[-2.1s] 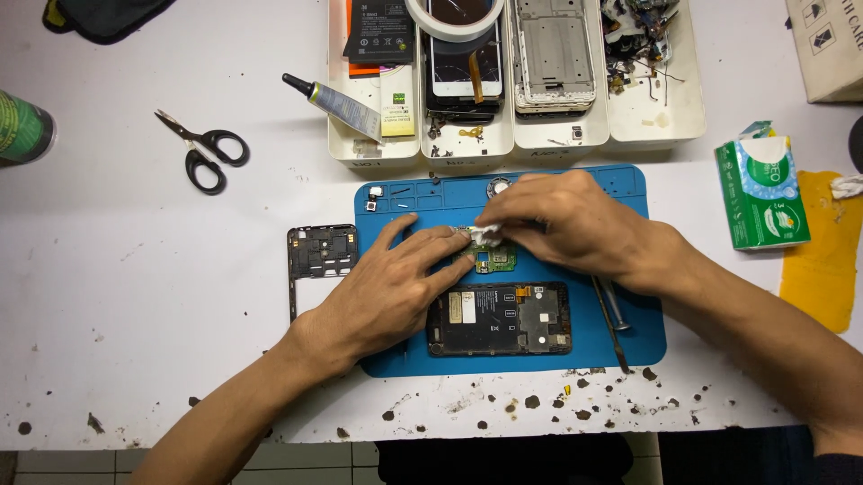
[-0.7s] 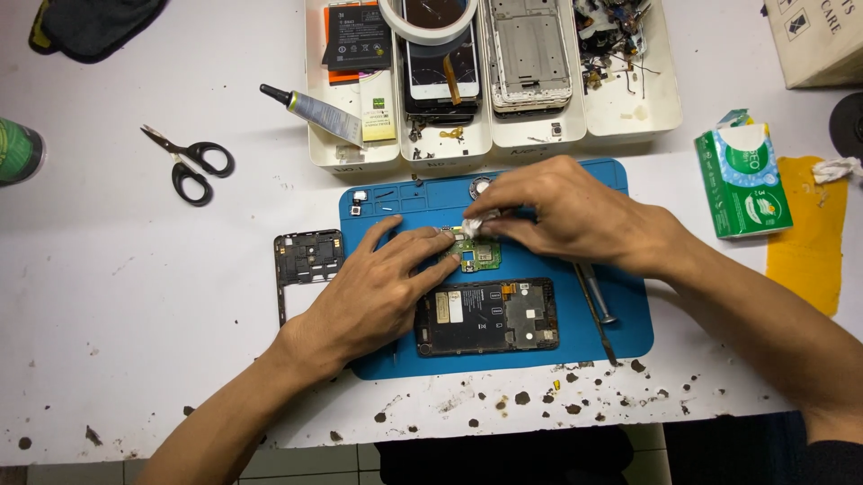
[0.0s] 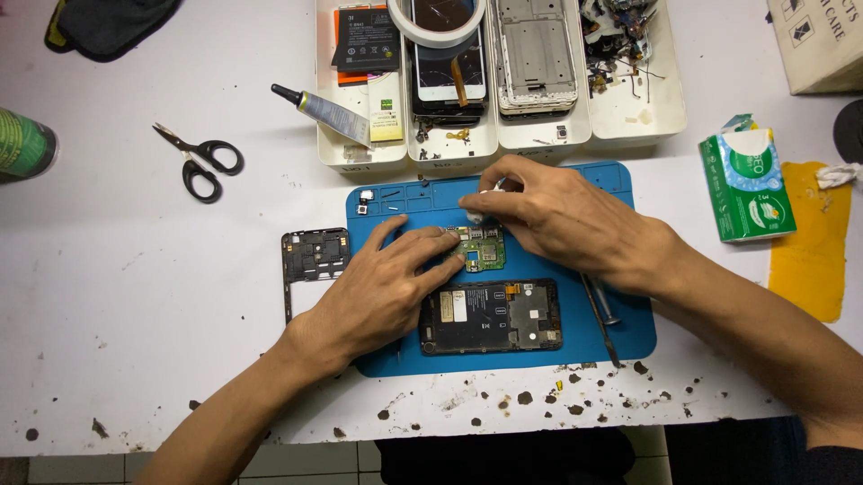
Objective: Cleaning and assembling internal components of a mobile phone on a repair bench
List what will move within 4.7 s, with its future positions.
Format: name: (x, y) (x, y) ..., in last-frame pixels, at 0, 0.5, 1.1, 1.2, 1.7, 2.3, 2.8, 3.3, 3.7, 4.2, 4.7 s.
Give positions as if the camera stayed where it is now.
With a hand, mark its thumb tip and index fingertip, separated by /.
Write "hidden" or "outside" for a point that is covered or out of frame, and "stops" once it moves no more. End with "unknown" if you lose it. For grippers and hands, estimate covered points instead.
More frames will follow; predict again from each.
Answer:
small crumpled white tissue wad: (477, 213) (490, 187) (519, 173) (512, 183) (473, 230) (473, 224) (470, 213) (466, 219) (469, 217) (471, 224) (484, 214)
right hand: (496, 215)/(462, 201) (491, 189)/(471, 170) (511, 198)/(496, 165) (508, 193)/(489, 170) (488, 236)/(462, 216) (477, 225)/(467, 210) (479, 221)/(466, 208) (477, 224)/(465, 211) (478, 226)/(468, 212) (474, 231)/(468, 215) (491, 219)/(483, 205)

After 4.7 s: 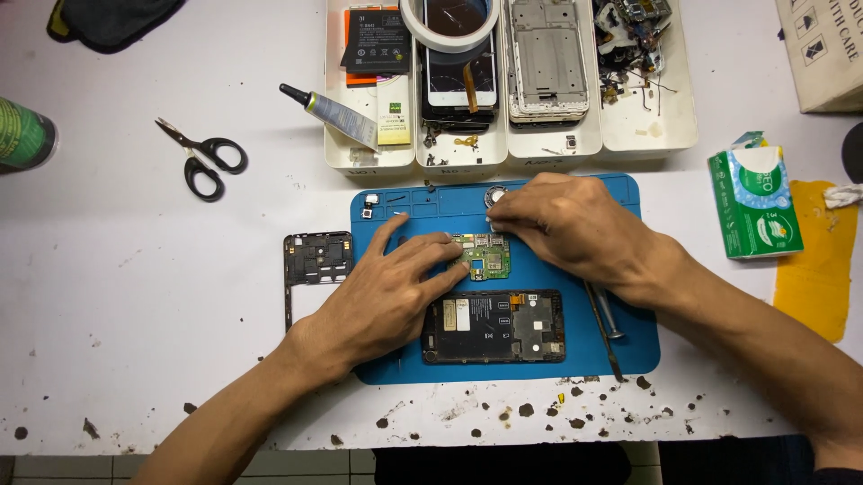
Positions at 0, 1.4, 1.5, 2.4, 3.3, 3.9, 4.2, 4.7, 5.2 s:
small crumpled white tissue wad: (491, 224) (475, 227) (477, 236) (475, 226) (469, 239) stops
right hand: (498, 229)/(490, 214) (484, 226)/(474, 222) (484, 231)/(473, 227) (481, 225)/(472, 223) (478, 237)/(468, 231) (474, 234)/(465, 233) stops

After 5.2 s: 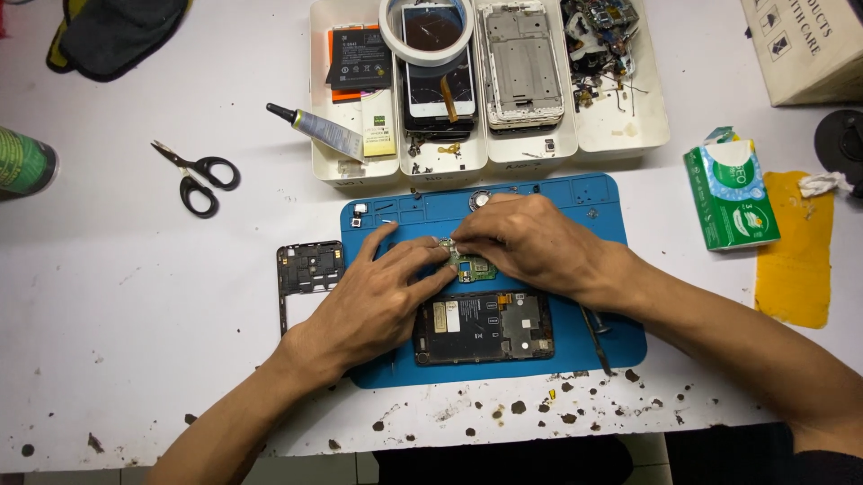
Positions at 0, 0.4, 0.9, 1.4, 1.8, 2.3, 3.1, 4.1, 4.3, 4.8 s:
small crumpled white tissue wad: (453, 247) (455, 243) (457, 241) (496, 216) (480, 244) (478, 236) (482, 242) (482, 230) (479, 241) (482, 232)
left hand: (418, 280)/(455, 275) (417, 279)/(456, 274) (421, 280)/(453, 275) (485, 326)/(470, 271) (511, 332)/(473, 269) (517, 333)/(473, 268) (516, 332)/(472, 269) (514, 331)/(481, 268) stops
right hand: (462, 242)/(454, 241) (465, 240)/(455, 237) (467, 236)/(460, 233) (498, 219)/(486, 206) (488, 248)/(475, 233) (485, 241)/(476, 228) (487, 250)/(483, 235) (485, 239)/(482, 219) (486, 251)/(478, 232) (484, 240)/(476, 221)

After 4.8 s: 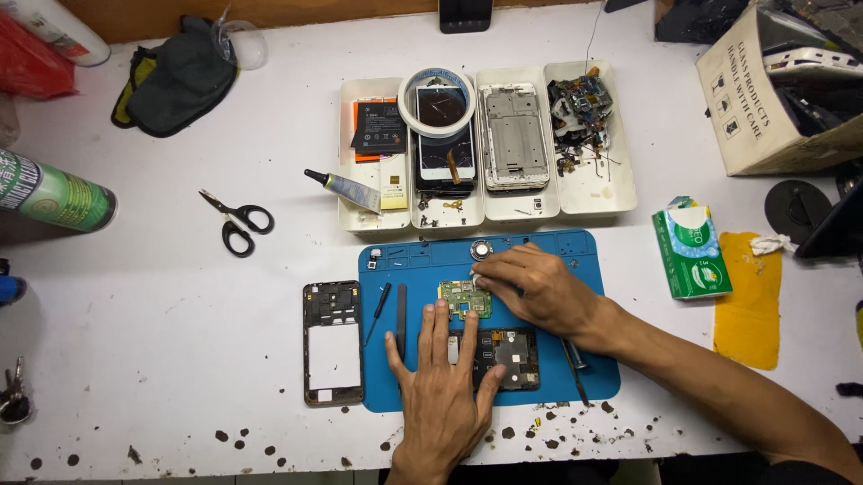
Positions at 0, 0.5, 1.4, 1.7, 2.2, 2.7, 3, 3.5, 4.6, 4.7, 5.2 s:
small crumpled white tissue wad: (477, 279) (475, 279) (468, 289) (462, 281) (453, 288) (445, 293) (436, 295) (433, 299) hidden hidden (430, 302)
right hand: (479, 286)/(472, 269) (480, 286)/(475, 270) (472, 298)/(469, 282) (469, 286)/(459, 273) (460, 292)/(453, 281) (455, 296)/(441, 289) (444, 298)/(434, 289) (448, 305)/(431, 300) (446, 306)/(429, 302) (445, 301)/(428, 297) (441, 311)/(429, 304)

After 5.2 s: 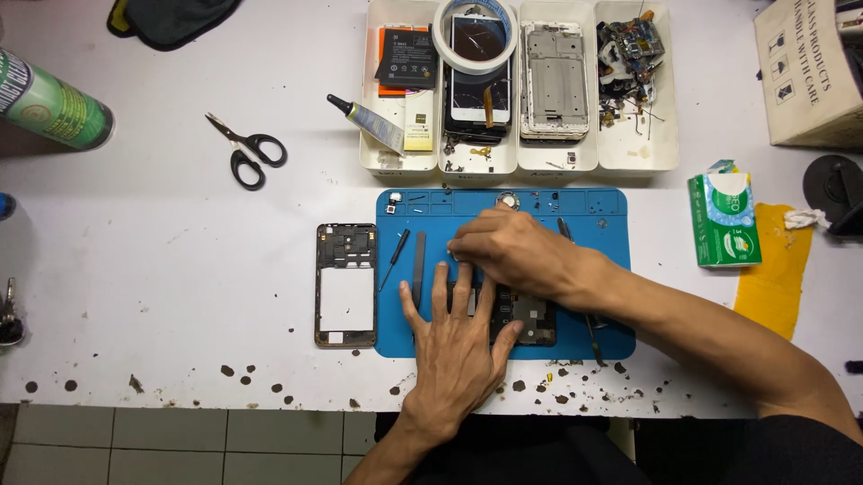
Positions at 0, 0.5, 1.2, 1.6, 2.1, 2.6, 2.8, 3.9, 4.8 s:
small crumpled white tissue wad: (450, 249) (453, 225) (451, 231) (450, 252) (452, 222) hidden hidden hidden (473, 216)
right hand: (461, 259)/(449, 251) (457, 232)/(450, 217) (466, 238)/(452, 230) (470, 261)/(448, 250) (461, 233)/(450, 220) (467, 250)/(452, 235) (460, 238)/(451, 225) (473, 257)/(450, 248) (478, 222)/(467, 208)

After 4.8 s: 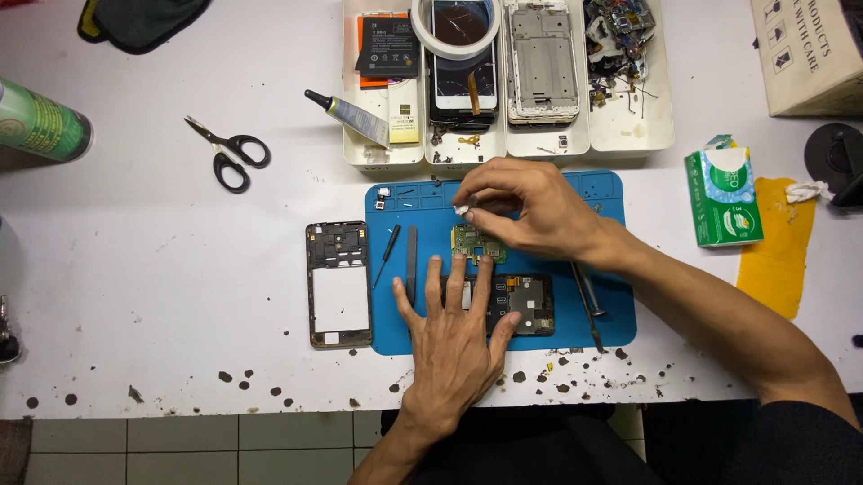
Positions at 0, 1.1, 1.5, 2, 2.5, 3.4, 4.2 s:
small crumpled white tissue wad: (462, 209) (446, 239) (447, 232) (449, 221) (452, 209) (450, 226) (443, 232)
right hand: (468, 214)/(455, 201) (454, 251)/(443, 241) (465, 244)/(442, 239) (478, 242)/(443, 240) (452, 211)/(442, 199) (453, 234)/(443, 219) (466, 244)/(445, 234)

